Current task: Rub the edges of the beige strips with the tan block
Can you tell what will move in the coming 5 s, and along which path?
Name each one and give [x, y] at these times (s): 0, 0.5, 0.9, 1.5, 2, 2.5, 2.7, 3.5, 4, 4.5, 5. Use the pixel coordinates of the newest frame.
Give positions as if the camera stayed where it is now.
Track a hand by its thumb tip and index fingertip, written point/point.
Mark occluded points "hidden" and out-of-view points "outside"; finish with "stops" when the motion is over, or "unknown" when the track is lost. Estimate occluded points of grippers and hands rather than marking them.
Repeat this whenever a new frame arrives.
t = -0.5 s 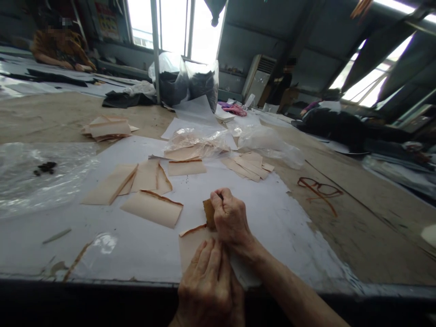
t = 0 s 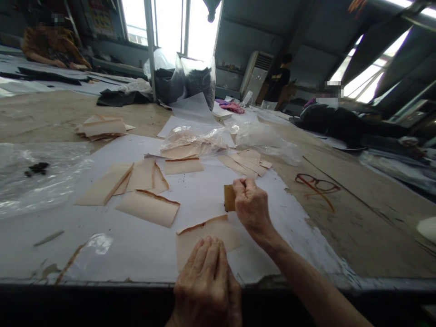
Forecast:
tan block: [230, 198] [246, 196] [218, 215] [220, 229] [219, 227] [221, 238] [219, 237] [203, 212] [199, 203] [217, 193] [212, 228]
beige strip with brown edge: [206, 237] [209, 237] [207, 237] [207, 237] [206, 240] [206, 240] [205, 239] [197, 238] [196, 238] [207, 235] [201, 237]
left hand: [226, 272]/[228, 245] [224, 270]/[230, 246] [226, 272]/[232, 246] [217, 266]/[224, 244] [218, 271]/[224, 254] [217, 271]/[223, 253] [213, 270]/[222, 254] [215, 274]/[223, 257] [219, 274]/[223, 249] stops
right hand: [238, 180]/[236, 184] [251, 179]/[252, 180] [223, 193]/[219, 199] [225, 204]/[222, 210] [220, 204]/[218, 211] [222, 211]/[221, 220] [219, 210]/[217, 218] [210, 197]/[211, 202] [209, 190]/[209, 193] [228, 179]/[222, 187] [213, 205]/[213, 212]

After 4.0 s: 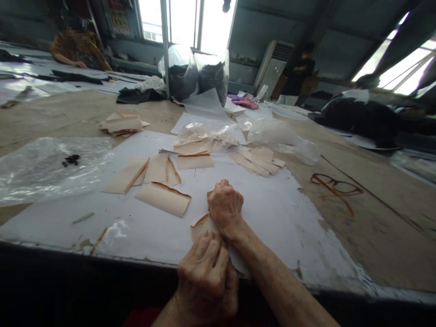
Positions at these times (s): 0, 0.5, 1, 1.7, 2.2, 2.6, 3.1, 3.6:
tan block: [209, 197] [226, 188] [221, 221] [225, 193] [222, 224] [208, 208] [228, 197] [209, 210]
beige strip with brown edge: [206, 229] [217, 227] [211, 228] [215, 228] [212, 229] [205, 228] [217, 230] [205, 230]
right hand: [219, 186]/[219, 188] [238, 175]/[232, 183] [223, 200]/[222, 206] [237, 176]/[233, 182] [223, 203]/[223, 211] [215, 193]/[215, 198] [237, 179]/[233, 184] [214, 193]/[214, 198]

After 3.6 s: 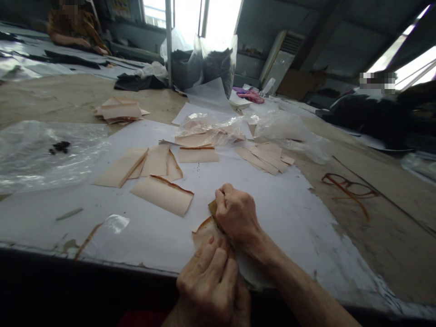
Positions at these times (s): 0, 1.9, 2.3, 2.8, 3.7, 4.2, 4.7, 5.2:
tan block: [213, 209] [238, 198] [239, 196] [242, 191] [251, 189] [246, 189] [244, 195] [248, 187]
beige strip with brown edge: [209, 233] [236, 231] [239, 236] stops
left hand: [231, 271]/[241, 250] [236, 252]/[244, 248] [244, 201]/[237, 214] [243, 191]/[233, 202] [246, 183]/[245, 197] [243, 194]/[238, 200] [240, 198]/[231, 210] [238, 190]/[229, 202]
right hand: [220, 191]/[220, 196] [238, 177]/[236, 185] [244, 175]/[241, 183] [244, 171]/[242, 179] [258, 172]/[255, 179] [258, 169]/[250, 178] [250, 170]/[244, 179] [261, 167]/[255, 176]

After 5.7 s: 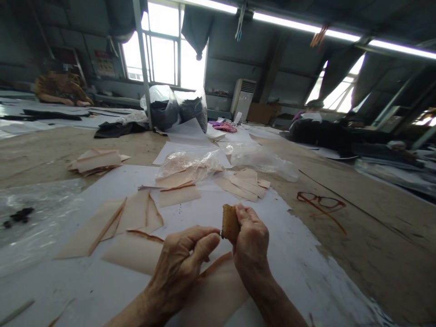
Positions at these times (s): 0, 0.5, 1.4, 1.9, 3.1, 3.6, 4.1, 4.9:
tan block: [230, 223] [230, 226] [229, 231] [225, 239] [245, 222] [231, 229] [224, 242] [231, 236]
left hand: [218, 235]/[222, 235] [220, 256]/[215, 265] [222, 241]/[221, 254] [223, 255]/[215, 266] [220, 239]/[219, 250] [229, 250]/[230, 246] [221, 257]/[225, 266] [210, 240]/[221, 226]

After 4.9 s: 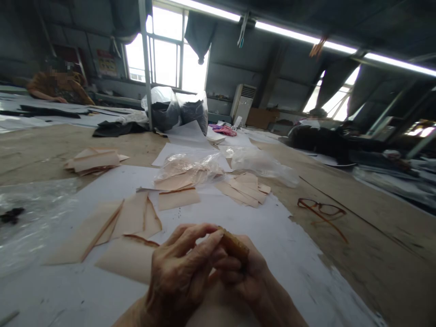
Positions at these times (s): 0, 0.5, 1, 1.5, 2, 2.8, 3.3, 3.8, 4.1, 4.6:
tan block: [234, 244] [223, 256] [217, 257] [214, 256] [219, 251] [217, 254] [218, 251] [224, 250] [223, 252] [225, 262]
left hand: [212, 249]/[224, 233] [211, 251]/[214, 251] [211, 259]/[208, 250] [201, 229]/[199, 242] [205, 220]/[204, 235] [201, 234]/[204, 239] [205, 220]/[201, 236] [198, 219]/[206, 224] [209, 228]/[209, 237] [205, 243]/[200, 250]
right hand: [221, 239]/[222, 241] [212, 250]/[213, 256] [203, 253]/[204, 260] [200, 250]/[200, 259] [210, 247]/[206, 250] [208, 249]/[207, 258] [207, 248]/[204, 252] [222, 225]/[220, 236] [227, 224]/[223, 239] [211, 242]/[216, 253]

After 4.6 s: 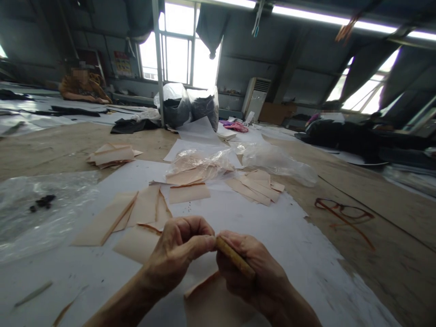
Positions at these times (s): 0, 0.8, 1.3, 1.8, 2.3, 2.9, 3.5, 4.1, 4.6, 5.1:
tan block: [235, 257] [229, 248] [234, 244] [234, 246] [225, 255] [233, 251] [229, 260] [231, 255] [227, 261] [250, 244]
left hand: [215, 237]/[210, 243] [206, 238]/[211, 245] [210, 226]/[214, 234] [211, 232]/[221, 230] [204, 238]/[208, 243] [207, 229]/[208, 233] [214, 234]/[210, 236] [205, 243]/[208, 246] [190, 225]/[194, 231] [214, 238]/[220, 227]
right hand: [221, 237]/[226, 247] [216, 245]/[219, 244] [227, 241]/[222, 242] [225, 241]/[221, 243] [210, 246]/[216, 247] [220, 241]/[221, 244] [224, 229]/[225, 242] [223, 232]/[231, 243] [220, 238]/[229, 253] [240, 240]/[232, 239]

